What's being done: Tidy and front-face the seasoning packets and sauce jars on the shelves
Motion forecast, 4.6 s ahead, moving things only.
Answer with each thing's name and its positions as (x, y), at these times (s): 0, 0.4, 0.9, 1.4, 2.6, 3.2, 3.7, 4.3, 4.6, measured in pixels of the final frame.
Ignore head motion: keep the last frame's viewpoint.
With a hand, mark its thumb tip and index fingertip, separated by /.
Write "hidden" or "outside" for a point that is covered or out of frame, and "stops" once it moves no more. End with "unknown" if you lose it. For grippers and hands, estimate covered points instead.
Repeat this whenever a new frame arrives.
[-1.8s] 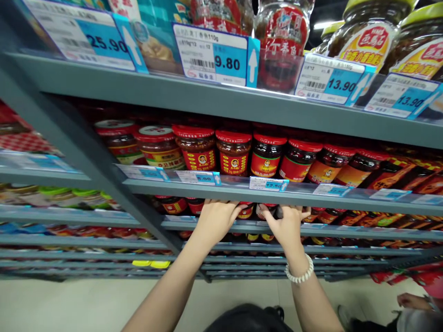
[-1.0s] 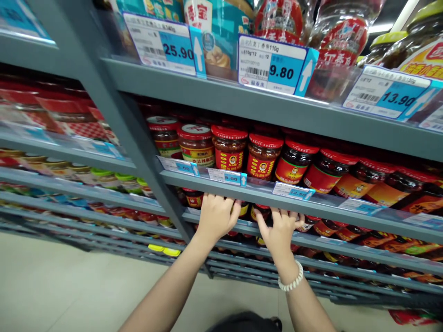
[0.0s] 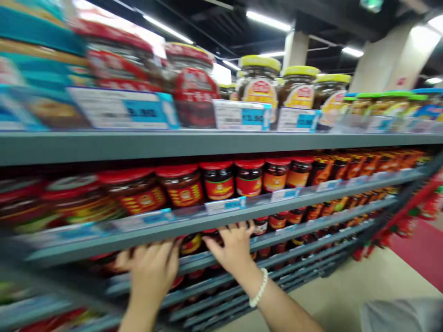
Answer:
dark chili sauce jar with red label: (111, 261) (111, 261) (111, 261) (104, 263) (116, 259) (124, 257) (121, 260) (116, 262) (116, 262)
right hand: (204, 238)/(212, 226) (207, 236)/(214, 225) (206, 235)/(216, 225) (206, 235)/(216, 224) (206, 236)/(216, 225) (216, 249)/(221, 232) (265, 258)/(264, 250) (289, 268)/(290, 255) (288, 248)/(285, 241)

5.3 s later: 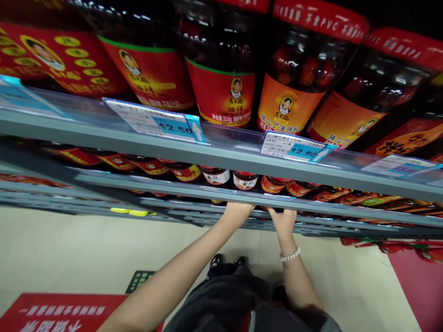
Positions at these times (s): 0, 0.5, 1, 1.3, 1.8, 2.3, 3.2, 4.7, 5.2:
left hand: (254, 201)/(254, 199) (253, 205)/(252, 200) (251, 202)/(250, 200) (251, 202)/(251, 200) (245, 232)/(249, 217) (192, 239)/(190, 222) (81, 255)/(74, 238) (211, 196)/(216, 190) (201, 197)/(204, 190)
right hand: (268, 203)/(277, 200) (266, 202)/(271, 200) (268, 203)/(274, 199) (273, 207)/(276, 203) (268, 204)/(276, 199) (263, 206)/(275, 198) (210, 195)/(222, 190) (235, 203)/(239, 202) (237, 201)/(238, 200)

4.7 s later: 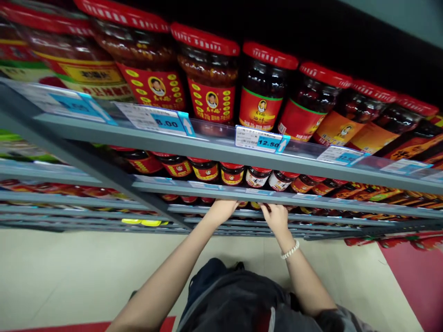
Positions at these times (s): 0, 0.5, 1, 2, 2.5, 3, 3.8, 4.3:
left hand: (241, 199)/(243, 193) (233, 200)/(233, 194) (226, 195)/(219, 191) (224, 196)/(220, 192) (206, 193)/(203, 187) (204, 195)/(203, 188) (157, 254)/(169, 239) (86, 271)/(101, 258)
right hand: (262, 204)/(263, 204) (263, 203)/(262, 202) (263, 203)/(262, 202) (263, 201)/(264, 201) (263, 201)/(264, 201) (264, 201)/(264, 200) (203, 214)/(201, 199) (181, 193)/(191, 184)

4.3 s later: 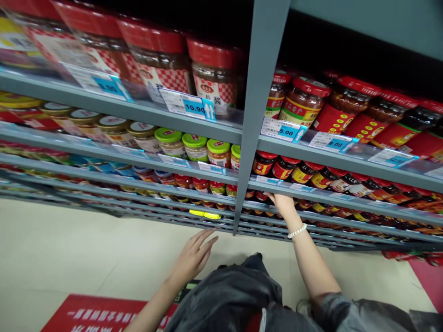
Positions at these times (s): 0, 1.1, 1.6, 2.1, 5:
left hand: (209, 247)/(218, 238) (219, 237)/(230, 231) (209, 237)/(219, 230) (209, 232)/(220, 224) (200, 263)/(205, 261)
right hand: (265, 193)/(268, 186) (271, 193)/(271, 190) (249, 191)/(252, 189) (270, 233)/(276, 222) unknown

